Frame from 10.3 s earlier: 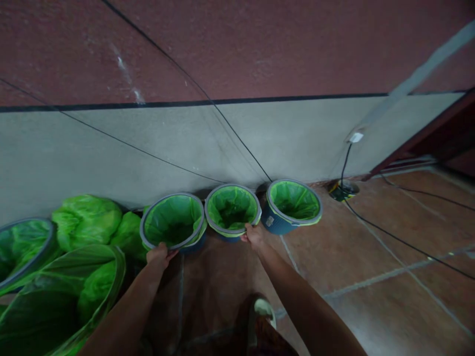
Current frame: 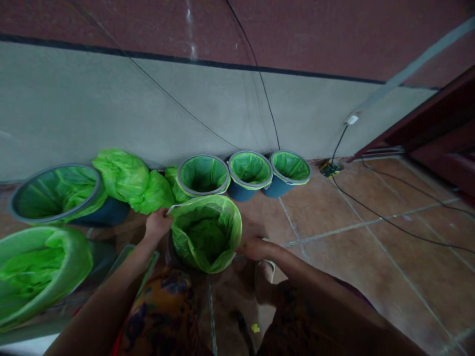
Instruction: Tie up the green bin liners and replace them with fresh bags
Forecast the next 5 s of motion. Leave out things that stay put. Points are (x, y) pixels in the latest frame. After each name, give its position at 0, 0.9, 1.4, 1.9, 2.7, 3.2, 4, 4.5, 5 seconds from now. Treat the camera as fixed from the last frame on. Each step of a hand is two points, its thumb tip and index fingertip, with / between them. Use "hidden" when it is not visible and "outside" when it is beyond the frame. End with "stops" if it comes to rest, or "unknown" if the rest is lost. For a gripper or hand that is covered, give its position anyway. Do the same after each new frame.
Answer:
green bin liner with white drawstring: (206, 234) (206, 233) (197, 237) (205, 239) (210, 246) (211, 245) (209, 245) (199, 242) (201, 252)
left hand: (170, 215)/(169, 212) (170, 267)/(167, 270) (173, 220)/(169, 207) (190, 201)/(191, 207) (230, 200)/(232, 205) (233, 206)/(231, 213) (231, 216)/(230, 226) (218, 205)/(216, 213) (221, 203)/(230, 203)
right hand: (233, 253)/(239, 259) (229, 252)/(234, 263) (224, 252)/(229, 263) (221, 224)/(223, 235) (219, 215)/(219, 211) (242, 188)/(244, 188) (228, 198)/(228, 190) (229, 202)/(225, 191) (224, 202)/(217, 197)

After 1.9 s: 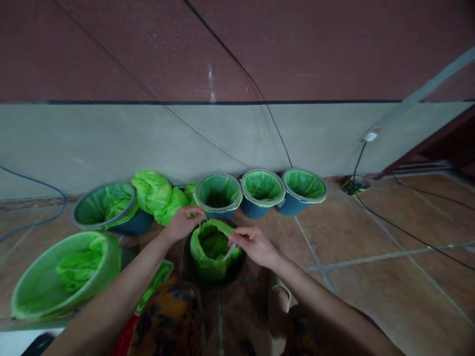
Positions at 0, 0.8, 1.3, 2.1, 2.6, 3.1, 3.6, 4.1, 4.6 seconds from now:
green bin liner with white drawstring: (215, 250) (219, 257) (219, 256) (218, 257) (209, 252) (210, 261) (214, 257) (214, 252) (207, 254)
left hand: (204, 215)/(205, 220) (238, 215)/(240, 220) (240, 221)/(239, 228) (240, 230)/(239, 240) (228, 219)/(226, 227) (229, 218)/(237, 218) (229, 216)/(235, 218) (217, 216)/(219, 220) (222, 207)/(220, 220)
right hand: (230, 237)/(231, 248) (227, 229)/(229, 225) (248, 205)/(251, 205) (237, 213)/(238, 206) (237, 218)/(234, 207) (231, 217)/(226, 212) (234, 211)/(234, 216) (241, 208)/(248, 221) (238, 208)/(246, 224)

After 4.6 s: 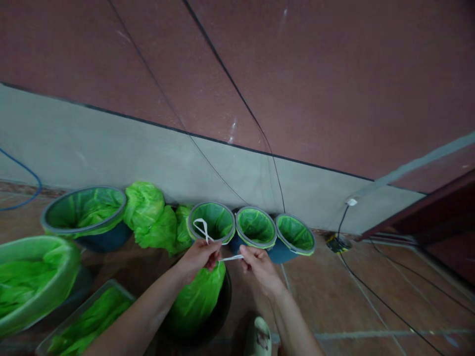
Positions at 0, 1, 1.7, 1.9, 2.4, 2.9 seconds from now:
left hand: (224, 243)/(218, 257) (226, 257)/(220, 256) (227, 254)/(231, 254) (229, 254)/(230, 250) (225, 259)/(222, 264) (212, 290)/(218, 276)
right hand: (240, 248)/(244, 267) (229, 264)/(233, 273) (228, 257)/(222, 261) (229, 258)/(225, 260) (235, 260)/(232, 265) (231, 259)/(229, 266)

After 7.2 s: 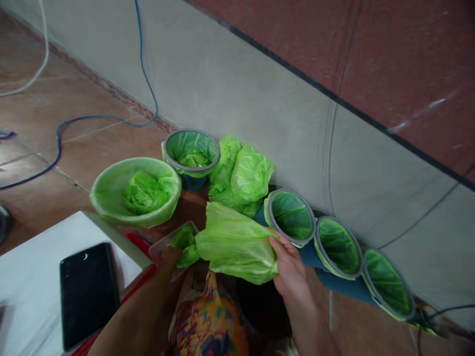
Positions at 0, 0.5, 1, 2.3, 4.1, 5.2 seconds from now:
fresh green bin bag: (234, 242) (321, 244) outside outside outside outside
right hand: (270, 237)/(266, 230) (384, 292)/(382, 282) outside outside outside unknown

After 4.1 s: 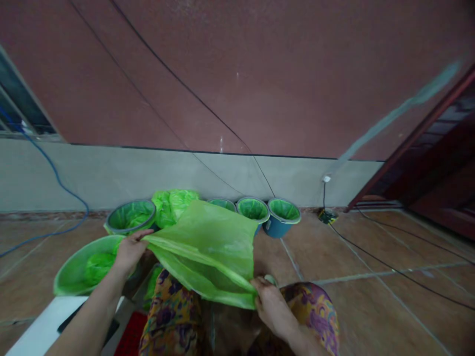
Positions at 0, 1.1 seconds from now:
fresh green bin bag: (208, 252) (195, 296)
left hand: (149, 243)/(154, 233) (160, 306)/(155, 297)
right hand: (263, 300)/(248, 289) (156, 317)/(147, 312)

